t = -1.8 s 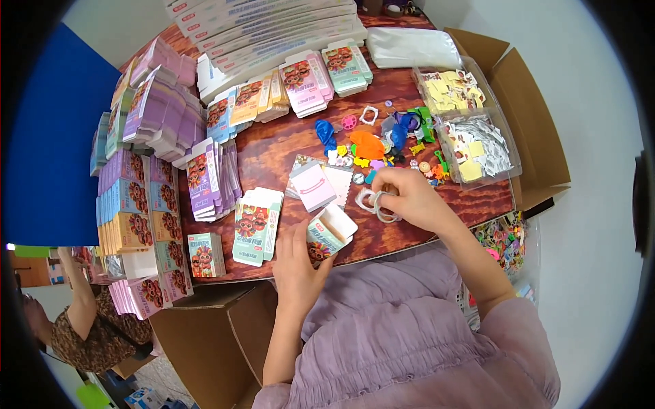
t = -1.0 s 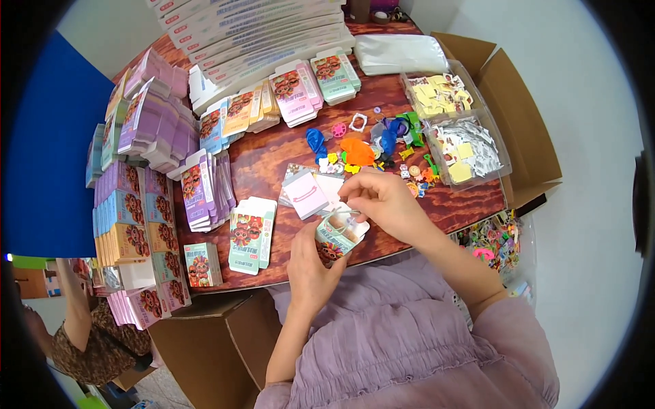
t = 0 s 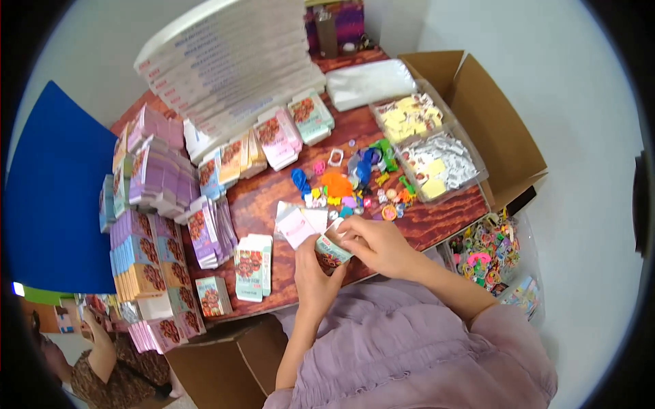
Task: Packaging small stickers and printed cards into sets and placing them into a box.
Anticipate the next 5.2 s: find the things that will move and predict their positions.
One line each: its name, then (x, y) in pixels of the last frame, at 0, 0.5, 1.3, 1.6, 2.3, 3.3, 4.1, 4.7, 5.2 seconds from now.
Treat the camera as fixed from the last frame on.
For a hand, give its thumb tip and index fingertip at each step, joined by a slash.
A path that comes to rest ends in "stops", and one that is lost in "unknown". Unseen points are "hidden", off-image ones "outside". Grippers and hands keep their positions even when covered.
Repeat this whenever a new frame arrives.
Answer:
mint green printed carton: (332, 252) (341, 227) (329, 232) (328, 232) (325, 237) (333, 240) (359, 231) (329, 249) (321, 244)
small yellow-backed stickers: hidden hidden hidden hidden (460, 152) (436, 168) (386, 210) hidden hidden
left hand: (343, 263)/(318, 236) (349, 248)/(322, 219) (340, 254)/(310, 225) (339, 254)/(310, 225) (335, 260)/(305, 230) (342, 263)/(315, 233) (358, 255)/(337, 223) (345, 258)/(317, 234) (345, 256)/(306, 237)
right hand: (344, 247)/(340, 235) (459, 155)/(458, 148) (454, 149)/(449, 142) (449, 151)/(449, 149) (460, 156)/(466, 159) (438, 170)/(438, 164) (399, 203)/(398, 203) (351, 246)/(338, 234) (342, 245)/(340, 231)

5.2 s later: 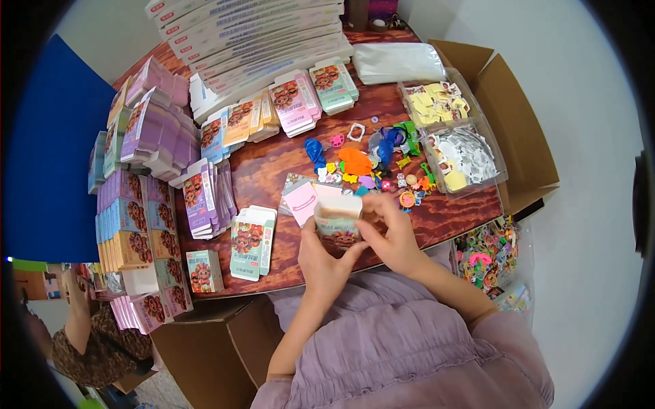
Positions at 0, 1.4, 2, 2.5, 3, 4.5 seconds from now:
mint green printed carton: (338, 225) (346, 257) (193, 279) stops
mint green printed carton: (252, 242) (252, 242) (245, 247) (271, 288) (307, 264) (335, 265)
left hand: (355, 240)/(315, 215) (338, 260)/(329, 230) (182, 280)/(167, 265) (287, 306)/(288, 266) (307, 272)/(308, 246) (324, 266)/(305, 230)
right hand: (356, 228)/(356, 213) (357, 243)/(347, 235) (252, 256)/(240, 223) (280, 284)/(254, 269) (316, 254)/(299, 239) (342, 243)/(335, 234)

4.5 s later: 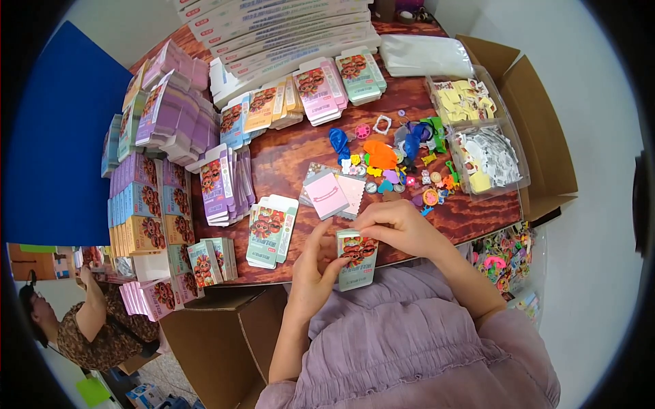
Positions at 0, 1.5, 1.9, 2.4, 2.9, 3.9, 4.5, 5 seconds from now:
mint green printed carton: (355, 259) (317, 230) (315, 235) (326, 232) (313, 227) (324, 227) (341, 220) (353, 228)
pink card: (325, 194) (333, 198) (334, 218) hidden hidden hidden hidden hidden
orange balloon: (380, 154) (380, 154) (380, 154) (380, 154) (428, 148) (429, 142) (439, 152) (359, 205)
left hand: (344, 259)/(327, 221) (322, 246)/(294, 214) (317, 253)/(298, 219) (325, 250)/(311, 214) (316, 248)/(292, 215) (329, 248)/(304, 211) (342, 242)/(318, 205) (354, 243)/(336, 206)
right hand: (364, 237)/(358, 227) (351, 185)/(354, 184) (346, 210)/(356, 204) (337, 226)/(334, 221) (430, 137)/(430, 138) (424, 145)/(426, 143) (429, 146)/(429, 145) (362, 208)/(359, 197)

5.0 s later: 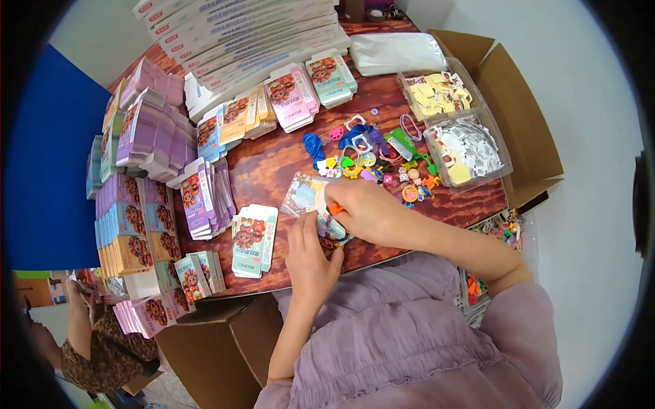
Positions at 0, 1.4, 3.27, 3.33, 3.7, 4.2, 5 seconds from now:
mint green printed carton: (332, 232) (331, 227) (348, 222) (348, 222) (351, 221) (347, 222) (357, 225)
orange balloon: (336, 209) (348, 228) (355, 227) (355, 227) (359, 226) (354, 228) (365, 230)
small cartoon sticker: hidden hidden hidden hidden hidden (450, 160) (472, 165)
left hand: (336, 247)/(314, 212) (343, 247)/(312, 215) (354, 244)/(330, 207) (353, 243)/(330, 206) (356, 242)/(334, 205) (353, 245)/(330, 207) (360, 246)/(340, 208)
right hand: (339, 211)/(335, 200) (352, 244)/(355, 228) (451, 142)/(458, 139) (455, 142)/(461, 140) (448, 161)/(439, 142) (455, 155)/(456, 153) (470, 154)/(472, 164)

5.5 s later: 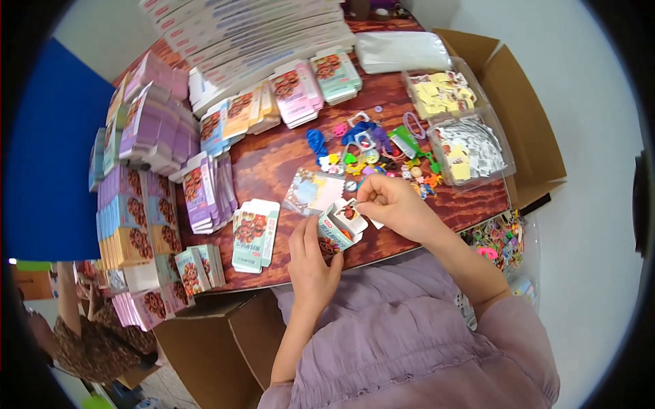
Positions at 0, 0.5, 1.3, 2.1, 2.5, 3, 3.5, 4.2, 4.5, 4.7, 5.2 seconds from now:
mint green printed carton: (338, 231) (309, 229) (289, 223) (302, 237) (308, 232) (334, 230) (343, 248) (349, 254) (351, 258) (354, 259) (195, 271)
orange balloon: (345, 233) (328, 229) (301, 222) (311, 239) hidden hidden hidden hidden hidden hidden hidden
small white label: (377, 223) (364, 230) (345, 241) (352, 245) (314, 230) hidden hidden hidden hidden hidden hidden
left hand: (336, 252)/(315, 216) (323, 244)/(291, 220) (321, 232)/(276, 219) (322, 246)/(283, 224) (327, 244)/(289, 221) (337, 246)/(304, 220) (335, 252)/(319, 223) (341, 258)/(316, 220) (343, 260)/(335, 229) (346, 260)/(340, 231) (186, 276)/(172, 259)
right hand: (357, 208)/(362, 207) (319, 223)/(320, 216) (350, 228)/(348, 220) (356, 243)/(360, 237) (323, 234)/(320, 222) (352, 215)/(344, 200) (353, 219)/(345, 213) (356, 230)/(352, 225) (362, 242)/(351, 234) (365, 247)/(355, 232) (328, 235)/(322, 216)

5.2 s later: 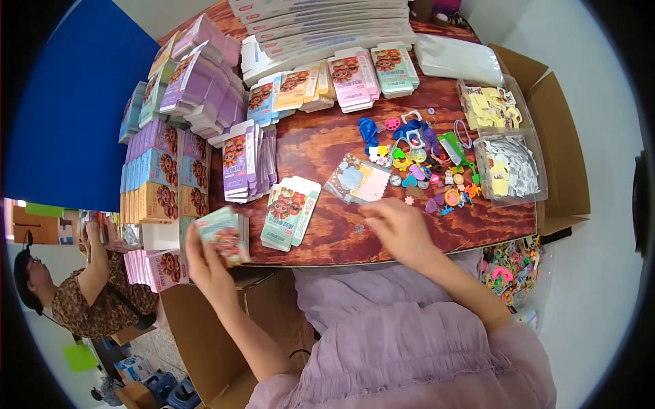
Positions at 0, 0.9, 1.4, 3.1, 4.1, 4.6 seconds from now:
mint green printed carton: (290, 212) (355, 251) (373, 232) (312, 221) (338, 218) (340, 225)
blue and yellow patterned card: (349, 178) (349, 178) (349, 178) (349, 178) (356, 205) hidden
left hand: (211, 241)/(199, 221) (367, 272)/(368, 250) (352, 235)/(351, 215) (343, 240)/(301, 201) (341, 240)/(317, 204) (348, 244)/(328, 206)
right hand: (366, 224)/(363, 204) (354, 251)/(359, 242) (383, 213)/(379, 209) (338, 221)/(338, 204) (362, 191)/(360, 183) (351, 223)/(349, 193)

